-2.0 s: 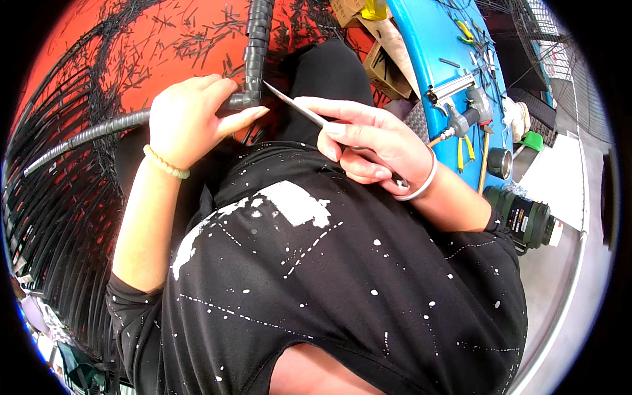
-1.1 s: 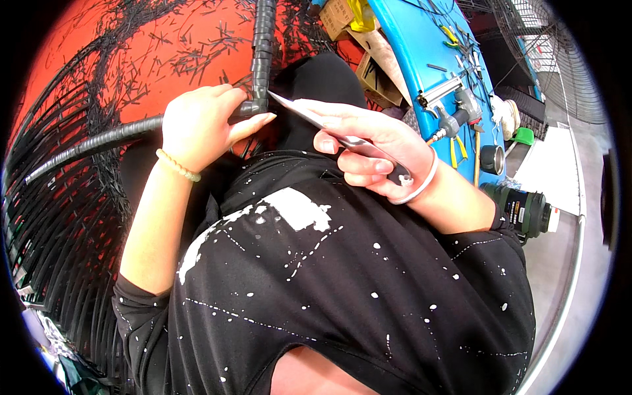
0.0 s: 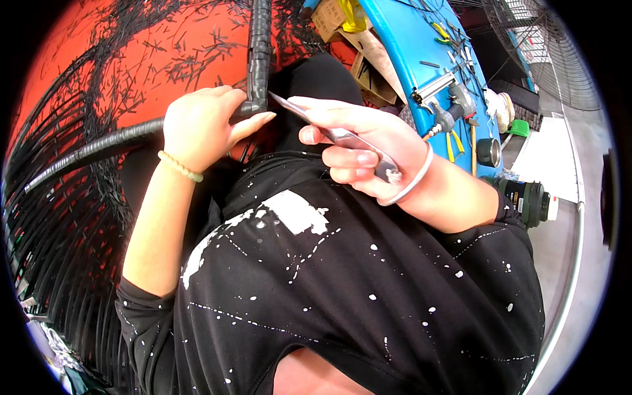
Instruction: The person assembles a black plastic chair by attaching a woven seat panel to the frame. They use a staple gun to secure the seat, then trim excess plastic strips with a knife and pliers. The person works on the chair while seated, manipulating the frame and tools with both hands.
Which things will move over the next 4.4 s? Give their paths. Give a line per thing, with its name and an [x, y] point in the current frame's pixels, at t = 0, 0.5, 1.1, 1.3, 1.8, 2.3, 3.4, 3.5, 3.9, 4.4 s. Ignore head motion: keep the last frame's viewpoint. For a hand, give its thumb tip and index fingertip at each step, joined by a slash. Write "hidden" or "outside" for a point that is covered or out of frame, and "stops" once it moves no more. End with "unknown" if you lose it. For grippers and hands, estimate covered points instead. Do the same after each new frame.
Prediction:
black woven plastic chair: [133, 133] [135, 134] [135, 134] [136, 134] [137, 127] [136, 116] [137, 115] [138, 115] stops
flat metal knife: [336, 134] [338, 136] [338, 136] [338, 136] [293, 116] [295, 108] [286, 109] [293, 111] [283, 111] [280, 88]
left hand: [265, 116]/[232, 109] [265, 115]/[232, 109] [265, 118]/[233, 111] [265, 117]/[234, 111] [268, 106]/[234, 100] [268, 94]/[235, 88] [259, 93]/[237, 85] [260, 94]/[238, 85] [260, 91]/[238, 82] [263, 94]/[236, 89]
right hand: [314, 109]/[292, 106] [321, 112]/[296, 109] [322, 111]/[300, 110] [319, 109]/[294, 110] [291, 126]/[283, 99] [287, 127]/[291, 95] [277, 87]/[286, 119] [279, 85]/[285, 116] [270, 79]/[273, 110] [274, 91]/[282, 120]

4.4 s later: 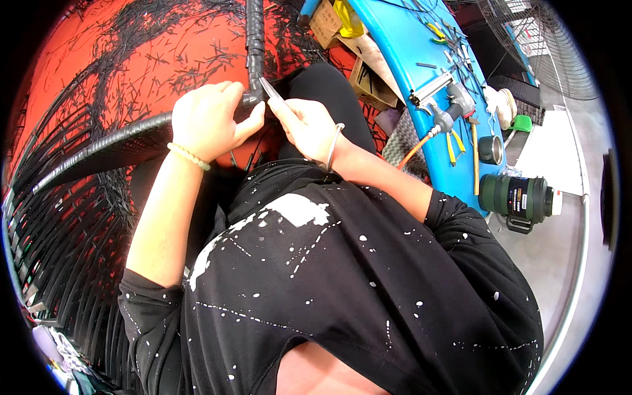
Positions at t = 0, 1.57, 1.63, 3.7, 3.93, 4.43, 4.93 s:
black woven plastic chair: [145, 133] [145, 140] [144, 140] [236, 54] [238, 64] [246, 67] [247, 72]
flat metal knife: [276, 99] [289, 86] [285, 84] [312, 89] [308, 100] [295, 100] [292, 102]
left hand: [261, 105]/[235, 101] [250, 118]/[248, 83] [250, 118]/[248, 82] [244, 128]/[249, 98] [243, 141]/[248, 109] [239, 142]/[250, 97] [241, 146]/[251, 104]
right hand: [271, 102]/[280, 129] [272, 124]/[273, 95] [268, 121]/[269, 90] [283, 128]/[290, 93] [280, 140]/[286, 104] [273, 141]/[273, 97] [272, 144]/[271, 101]

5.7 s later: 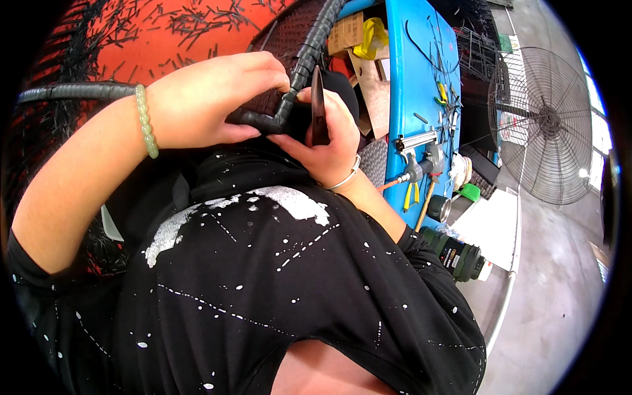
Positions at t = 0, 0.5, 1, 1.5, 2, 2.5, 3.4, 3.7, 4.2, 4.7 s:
black woven plastic chair: [296, 51] [295, 48] [295, 45] [296, 46] [294, 49] [297, 49] [299, 35] [296, 30] [297, 34] [293, 49]
flat metal knife: [318, 107] [323, 113] [325, 105] [319, 105] [317, 108] [321, 102] [327, 107] [338, 105] [331, 105] [323, 108]
left hand: [245, 126]/[286, 88] [244, 129]/[286, 92] [249, 120]/[285, 73] [247, 125]/[282, 82] [244, 134]/[278, 92] [245, 127]/[278, 83] [254, 123]/[280, 72] [258, 123]/[288, 70] [253, 124]/[283, 73] [243, 136]/[270, 90]
right hand: [274, 135]/[301, 92] [275, 138]/[301, 97] [276, 136]/[307, 88] [276, 138]/[303, 91] [274, 146]/[299, 96] [274, 139]/[303, 93] [277, 142]/[309, 95] [280, 146]/[319, 92] [277, 146]/[313, 90] [274, 154]/[302, 97]

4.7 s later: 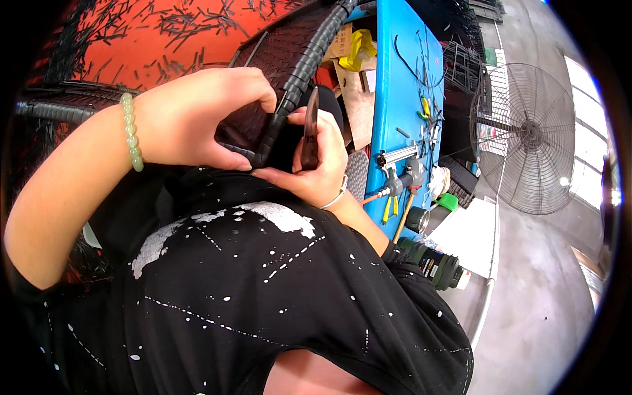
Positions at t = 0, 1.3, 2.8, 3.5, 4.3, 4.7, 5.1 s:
black woven plastic chair: [286, 67] [274, 66] [272, 69] [274, 69] [286, 71] [287, 73] [280, 109]
flat metal knife: [311, 128] [311, 134] [313, 137] [308, 129] [299, 131] [299, 125] [396, 108]
left hand: [231, 156]/[261, 110] [238, 161]/[271, 102] [240, 166]/[259, 115] [238, 154]/[262, 102] [234, 151]/[270, 105] [237, 148]/[273, 102] [240, 144]/[270, 95]
right hand: [260, 172]/[291, 117] [260, 173]/[293, 118] [256, 179]/[296, 118] [255, 166]/[291, 113] [255, 158]/[289, 112] [256, 154]/[289, 109] [363, 120]/[390, 98]

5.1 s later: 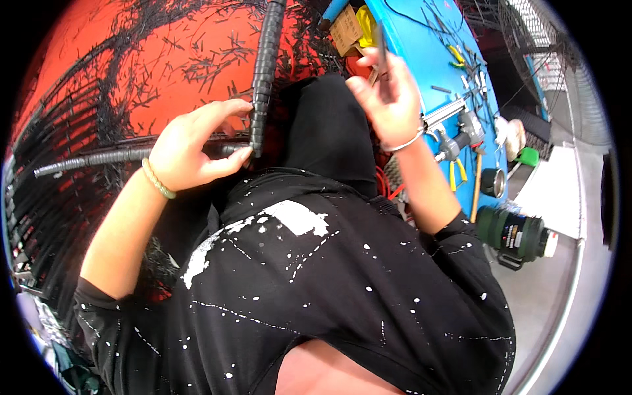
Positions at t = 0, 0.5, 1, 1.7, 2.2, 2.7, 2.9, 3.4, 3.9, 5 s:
black woven plastic chair: [260, 111] [261, 103] [261, 98] [256, 100] [181, 136] [242, 96] [242, 95] [255, 108] [256, 102] [251, 83]
flat metal knife: [382, 61] [445, 73] hidden hidden [441, 80] stops
left hand: [240, 150]/[245, 104] [258, 156]/[246, 104] [254, 144]/[239, 105] [255, 149]/[239, 112] [259, 163]/[247, 115] [259, 165]/[248, 117] [260, 164]/[247, 116] [254, 152]/[245, 108] [253, 134]/[245, 90] [258, 139]/[251, 99]
right hand: [347, 86]/[366, 54] [423, 71]/[439, 61] [429, 63]/[450, 53] [418, 55]/[429, 50] [269, 132]/[267, 90] [270, 131]/[265, 94] [271, 123]/[264, 91] [278, 121]/[268, 92] [270, 128]/[273, 86] [274, 123]/[275, 70]

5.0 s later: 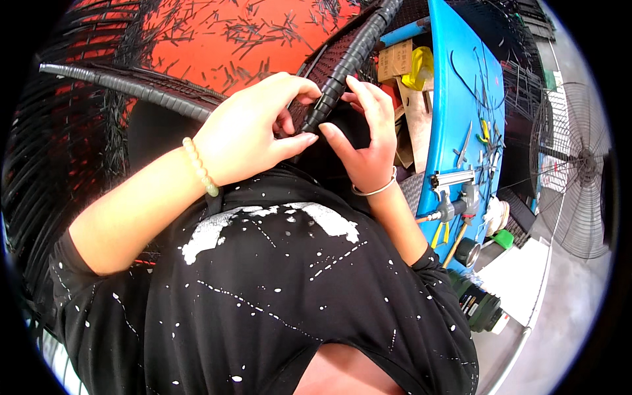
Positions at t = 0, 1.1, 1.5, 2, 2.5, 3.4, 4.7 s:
black woven plastic chair: [321, 79] [317, 101] [319, 96] [320, 93] [311, 99] outside outside
left hand: [302, 139]/[314, 96] [300, 116]/[296, 103] [310, 119]/[294, 123] [298, 117]/[289, 118] [292, 135]/[285, 130] outside unknown
right hand: [321, 129]/[351, 80] [293, 164]/[328, 116] [294, 163]/[328, 117] [303, 158]/[323, 122] [309, 161]/[316, 131] [345, 94]/[346, 70] [360, 15]/[350, 16]

